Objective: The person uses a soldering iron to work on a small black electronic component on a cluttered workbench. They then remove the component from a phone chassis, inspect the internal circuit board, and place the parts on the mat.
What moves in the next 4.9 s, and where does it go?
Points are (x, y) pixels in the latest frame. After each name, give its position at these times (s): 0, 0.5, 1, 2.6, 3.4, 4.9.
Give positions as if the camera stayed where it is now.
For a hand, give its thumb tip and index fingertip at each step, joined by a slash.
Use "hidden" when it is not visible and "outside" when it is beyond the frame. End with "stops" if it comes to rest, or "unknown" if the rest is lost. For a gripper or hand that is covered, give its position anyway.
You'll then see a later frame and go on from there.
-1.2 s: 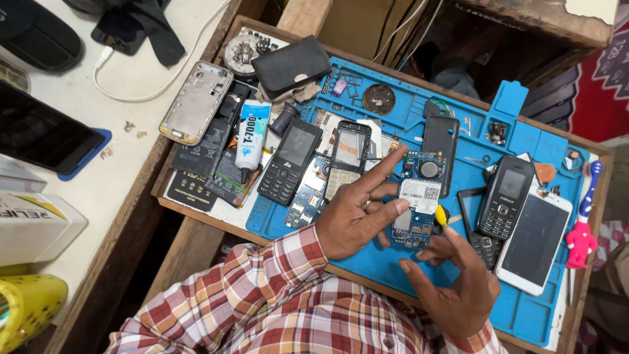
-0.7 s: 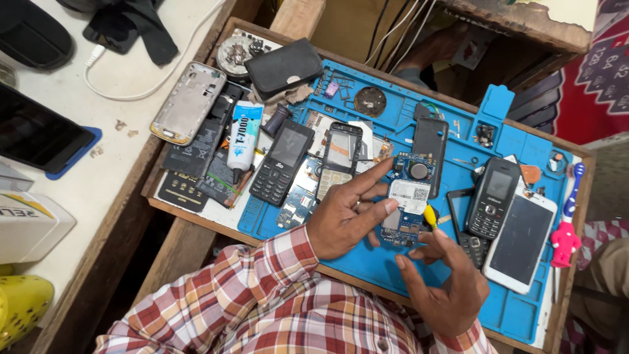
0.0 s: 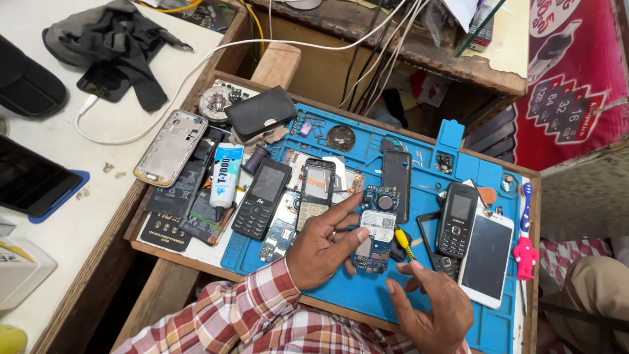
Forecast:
blue phone circuit board with white label: (376, 229) (374, 230) (367, 226) (379, 235) (370, 245) (373, 217)
left hand: (363, 233)/(360, 189) (359, 235)/(357, 192) (352, 230)/(350, 187) (366, 239)/(365, 196) (359, 248)/(359, 203) (362, 235)/(352, 184)
right hand: (388, 280)/(414, 260) (552, 255)/(563, 243) (526, 252)/(525, 242) (531, 265)/(542, 258) unknown

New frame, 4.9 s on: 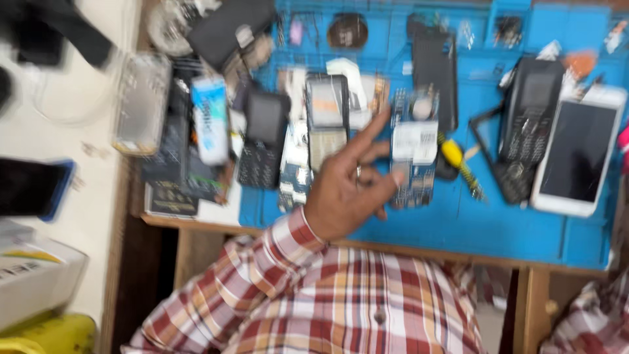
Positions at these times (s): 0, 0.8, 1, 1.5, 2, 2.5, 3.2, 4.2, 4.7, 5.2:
blue phone circuit board with white label: (414, 148) (426, 158) (424, 168) (406, 164) (437, 176) (434, 174) (440, 175) (444, 176) (441, 183) (415, 193)
left hand: (399, 176)/(379, 105) (409, 186)/(399, 114) (408, 195)/(399, 124) (389, 188)/(378, 126) (415, 201)/(403, 134) (416, 201)/(407, 128) (419, 204)/(413, 134) (415, 205)/(414, 126) (421, 211)/(422, 133) (206, 166)/(161, 121)

